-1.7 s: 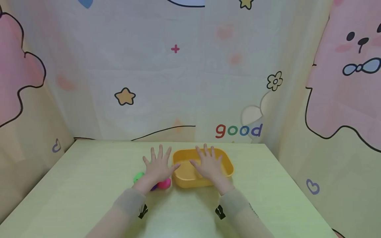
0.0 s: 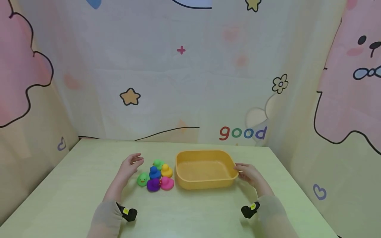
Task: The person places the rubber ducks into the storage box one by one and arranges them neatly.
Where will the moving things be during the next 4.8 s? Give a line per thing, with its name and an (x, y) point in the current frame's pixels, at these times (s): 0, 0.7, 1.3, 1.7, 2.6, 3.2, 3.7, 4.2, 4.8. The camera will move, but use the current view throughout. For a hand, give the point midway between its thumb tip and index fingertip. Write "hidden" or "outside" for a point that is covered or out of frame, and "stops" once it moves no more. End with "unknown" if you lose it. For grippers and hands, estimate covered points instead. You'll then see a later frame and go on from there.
green rubber duck: (143, 180) (143, 180) (143, 179) (143, 179) (140, 172) (141, 163) (156, 158) (181, 155) (210, 157)
left hand: (148, 155) (150, 167) (151, 174) (151, 176) (148, 168) (148, 160) (162, 155) (185, 152) (212, 154)

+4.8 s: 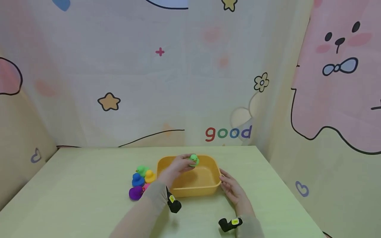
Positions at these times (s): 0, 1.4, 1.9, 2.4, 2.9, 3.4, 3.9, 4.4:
green rubber duck: (195, 159) (205, 170) stops
left hand: (197, 157) (208, 166) (206, 169) (199, 163) (177, 156) (152, 156) (145, 164) (144, 173)

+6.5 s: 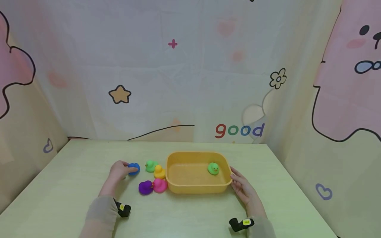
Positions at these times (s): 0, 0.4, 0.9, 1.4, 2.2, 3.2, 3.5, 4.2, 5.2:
blue rubber duck: (134, 169) (134, 169) (135, 169) (134, 169) (133, 165) (135, 158) (143, 156) (167, 149) (199, 153)
left hand: (138, 164) (139, 165) (141, 162) (141, 166) (140, 161) (143, 155) (149, 154) (173, 147) (203, 152)

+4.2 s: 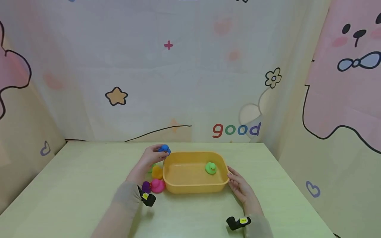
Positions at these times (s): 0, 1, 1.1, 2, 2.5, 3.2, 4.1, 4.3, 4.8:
blue rubber duck: (165, 150) (196, 153) (198, 156) (200, 165) (199, 167) stops
left hand: (170, 147) (201, 152) (203, 153) (204, 163) (202, 166) (194, 161) (159, 154) (156, 156) (155, 162)

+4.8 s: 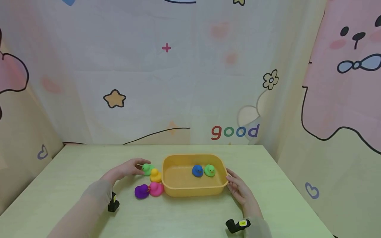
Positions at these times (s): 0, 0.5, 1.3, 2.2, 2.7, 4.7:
green rubber duck: (148, 169) (145, 168) (136, 162) (139, 161) (148, 153) hidden
left hand: (154, 165) (151, 164) (143, 159) (145, 158) (154, 150) unknown

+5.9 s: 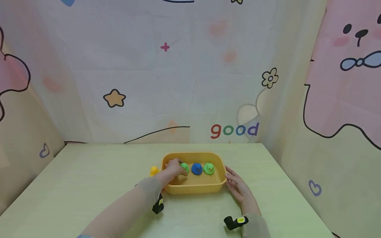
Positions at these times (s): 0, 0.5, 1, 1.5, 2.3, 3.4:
purple rubber duck: (142, 188) (142, 188) (142, 188) (142, 188) (142, 188) (136, 169)
left hand: (187, 165) (182, 156) (159, 163) (151, 177) (150, 185) (143, 165)

